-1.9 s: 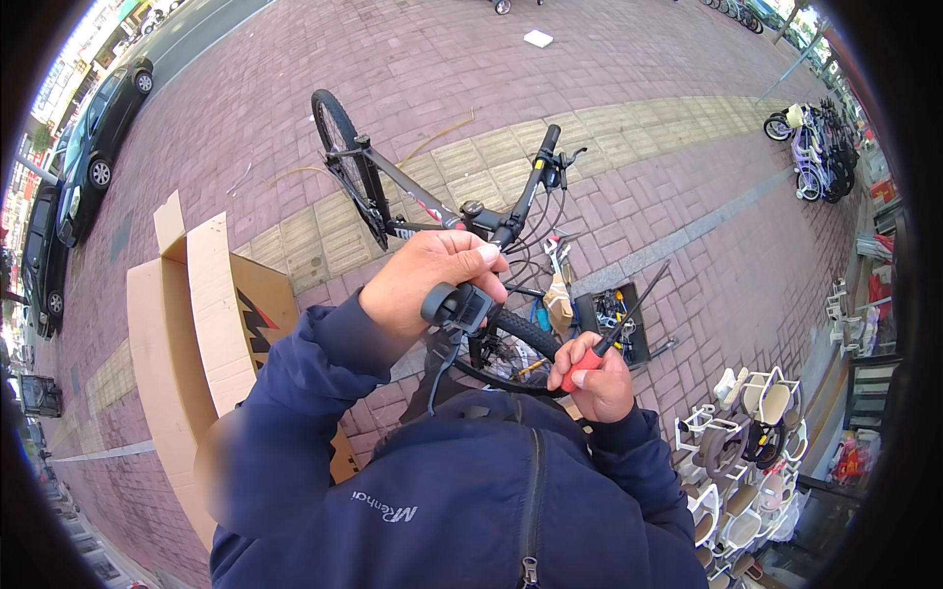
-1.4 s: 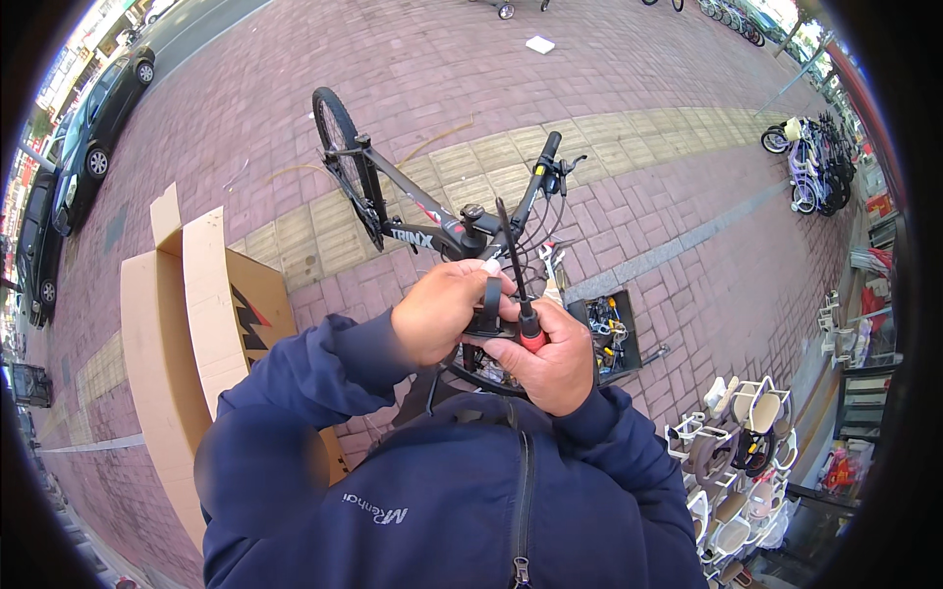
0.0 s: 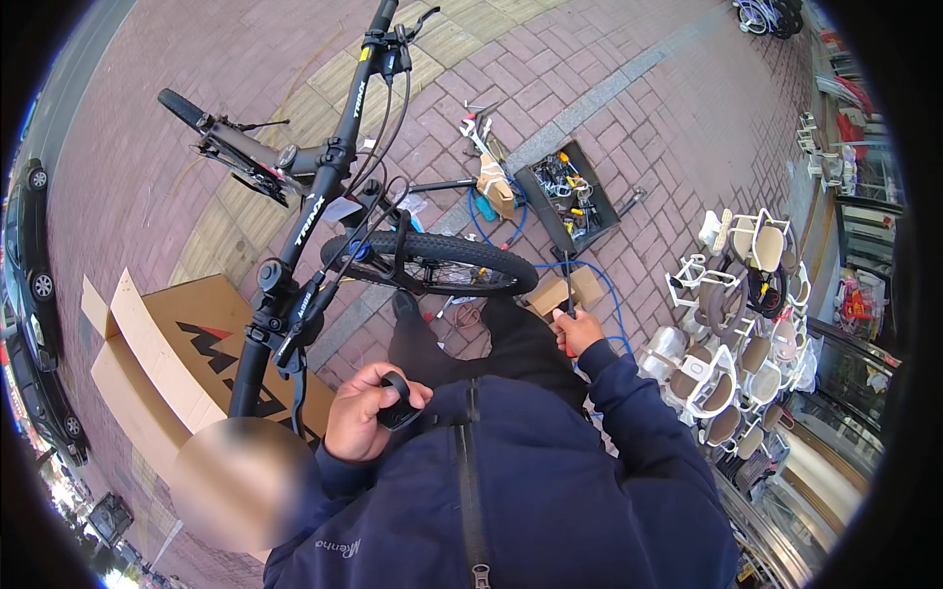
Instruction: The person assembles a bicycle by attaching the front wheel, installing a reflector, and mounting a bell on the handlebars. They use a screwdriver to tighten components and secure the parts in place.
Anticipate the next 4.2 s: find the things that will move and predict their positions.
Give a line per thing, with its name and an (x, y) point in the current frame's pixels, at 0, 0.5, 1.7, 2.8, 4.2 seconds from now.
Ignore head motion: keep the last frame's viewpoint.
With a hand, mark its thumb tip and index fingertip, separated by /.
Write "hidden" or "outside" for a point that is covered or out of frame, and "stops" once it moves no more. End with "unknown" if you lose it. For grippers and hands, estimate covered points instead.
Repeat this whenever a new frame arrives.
red-handled screwdriver: (570, 306) (542, 264) (465, 268) (472, 298) (426, 213)
reflector with black clamp: (396, 403) (390, 378) hidden (424, 301) (352, 221)
left hand: (390, 392)/(401, 383) (382, 351)/(395, 353) (394, 342)/(392, 335) (423, 294)/(416, 287) (332, 202)/(354, 205)
right hand: (554, 310)/(558, 325) (532, 263)/(534, 264) (465, 270)/(468, 267) (462, 304)/(458, 303) (388, 235)/(388, 215)

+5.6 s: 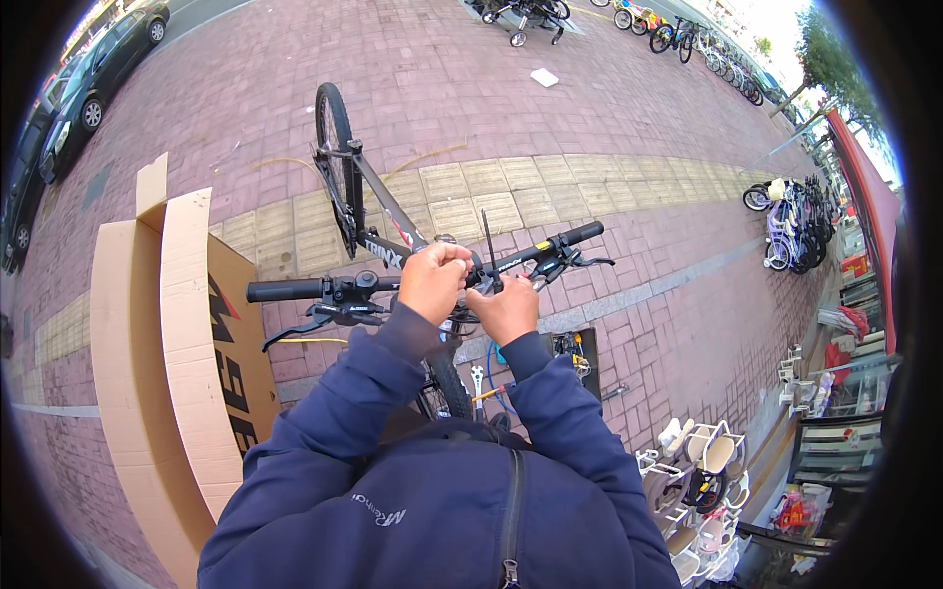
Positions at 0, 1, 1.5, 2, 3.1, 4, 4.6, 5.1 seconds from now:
red-handled screwdriver: (497, 280) (521, 278) (514, 267) (505, 264) (549, 304) (529, 252) (538, 260) (536, 262)
left hand: (458, 265)/(463, 255) (483, 285)/(481, 280) (470, 274)/(474, 275) (456, 260)/(469, 268) stops
right hand: (470, 292)/(495, 292) (508, 291)/(512, 286) (497, 280)/(496, 282) (487, 281)/(495, 282) (566, 315)/(563, 299) (532, 254)/(543, 239) (540, 255)/(561, 248) (535, 256)/(552, 250)

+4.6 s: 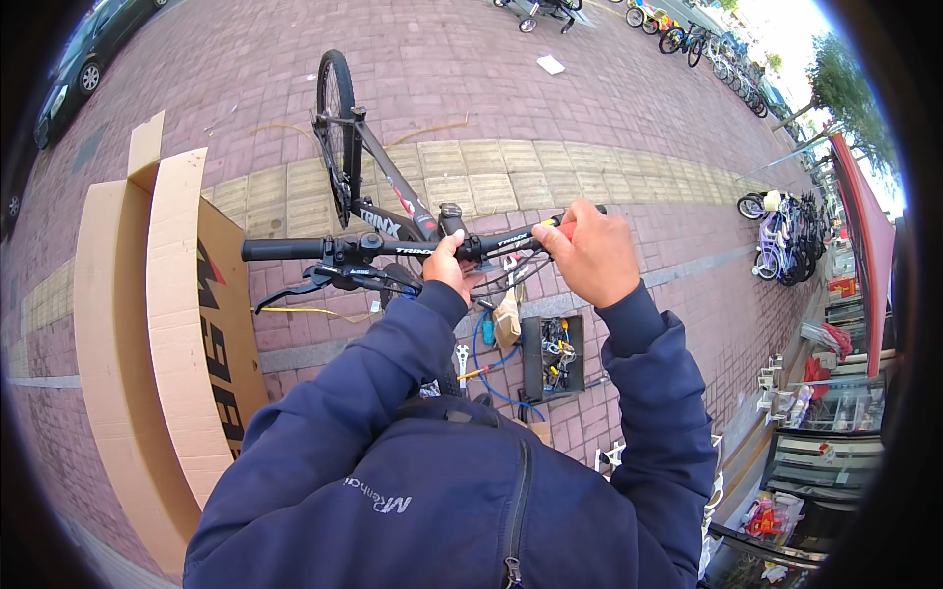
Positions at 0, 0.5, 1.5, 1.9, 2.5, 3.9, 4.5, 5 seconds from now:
red-handled screwdriver: (545, 237) (544, 239) (531, 244) (537, 245) (540, 238) (517, 222) (527, 211) (523, 213)
left hand: (456, 231)/(466, 241) (456, 233)/(464, 242) (457, 238)/(463, 249) (485, 270)/(497, 226) (483, 275)/(473, 242) stops
right hand: (548, 233)/(569, 228) (543, 233)/(560, 228) (537, 250)/(554, 233) (539, 254)/(552, 236) (537, 243)/(551, 230) (514, 206)/(515, 181) (525, 200)/(541, 171) (512, 202)/(529, 173)

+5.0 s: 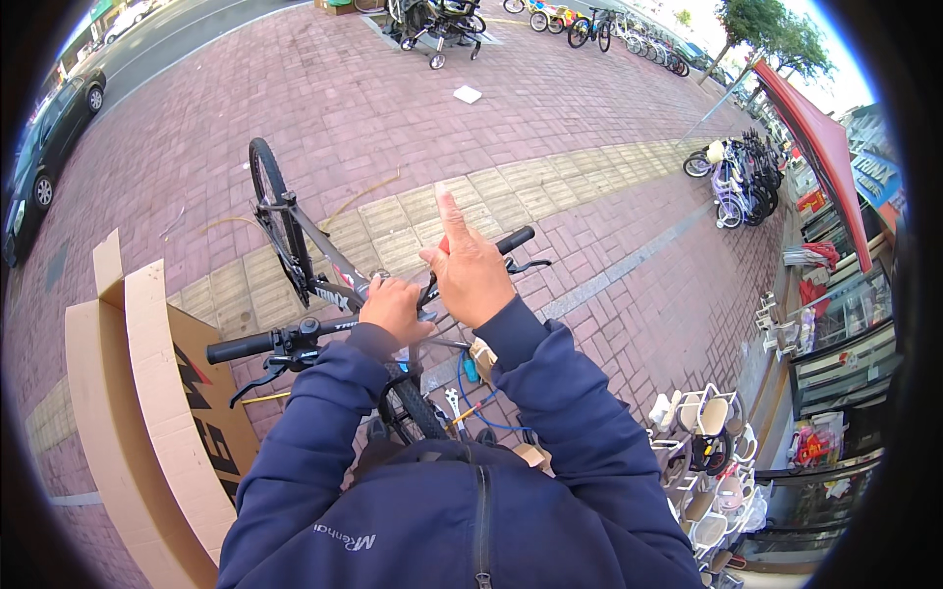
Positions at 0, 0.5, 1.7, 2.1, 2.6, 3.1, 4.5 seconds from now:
right hand: (426, 255)/(435, 223) (437, 264)/(430, 233) (443, 264)/(437, 230) (447, 266)/(445, 242) (452, 271)/(451, 246) (439, 263)/(437, 240) (438, 262)/(448, 234)

